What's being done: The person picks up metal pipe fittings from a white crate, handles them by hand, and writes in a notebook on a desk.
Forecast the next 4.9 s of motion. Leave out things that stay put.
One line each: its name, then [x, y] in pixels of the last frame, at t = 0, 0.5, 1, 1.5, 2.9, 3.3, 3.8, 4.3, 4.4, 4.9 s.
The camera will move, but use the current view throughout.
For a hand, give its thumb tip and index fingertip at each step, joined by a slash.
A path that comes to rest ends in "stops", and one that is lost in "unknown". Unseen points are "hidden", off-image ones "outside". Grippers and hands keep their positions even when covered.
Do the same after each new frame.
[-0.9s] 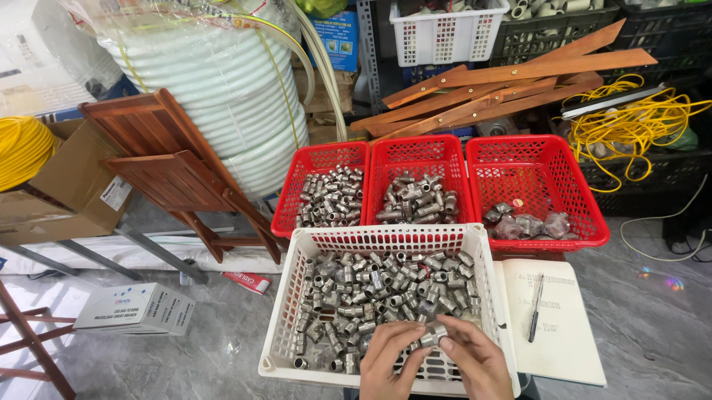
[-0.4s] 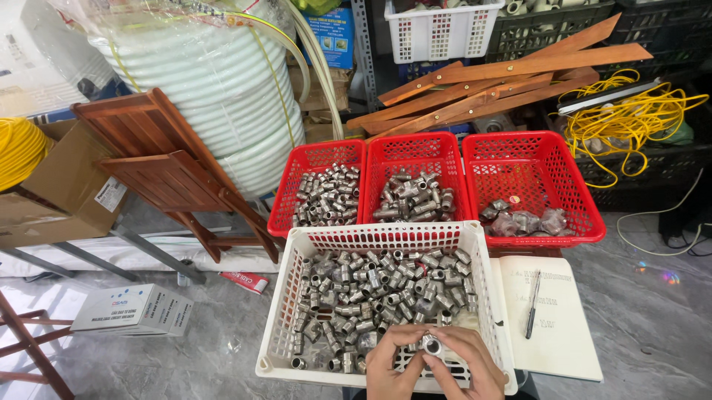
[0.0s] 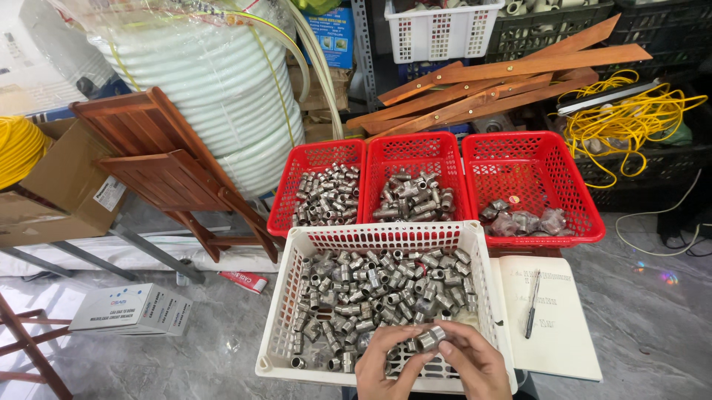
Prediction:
silver metal pipe fitting: [429, 338] [439, 353] [436, 339] [440, 351] [439, 347] [431, 343] [433, 342] [427, 341] [425, 341] hidden
left hand: [433, 352]/[419, 336] [449, 359]/[443, 347] [442, 362]/[451, 361] [452, 363]/[437, 348] [442, 361]/[431, 342] [443, 351]/[433, 337] [444, 351]/[437, 332] [425, 350]/[421, 330] [424, 349]/[421, 330] [317, 197]/[311, 197]
right hand: [444, 352]/[438, 326] [447, 344]/[423, 326] [454, 346]/[438, 321] [453, 341]/[446, 337] [445, 363]/[448, 333] [445, 353]/[435, 328] [443, 356]/[431, 334] [443, 352]/[436, 337] [440, 350]/[434, 335] [466, 357]/[455, 341]

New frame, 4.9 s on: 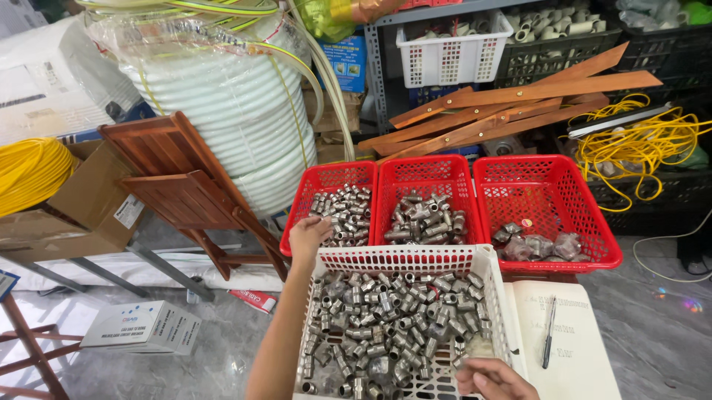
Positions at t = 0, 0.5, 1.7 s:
black and clear pen: [550, 332] [553, 330] [625, 315]
left hand: [330, 220]/[324, 219] [314, 200]/[310, 198] outside
right hand: [480, 387]/[469, 369] [572, 372]/[563, 357] [576, 305]/[594, 320]

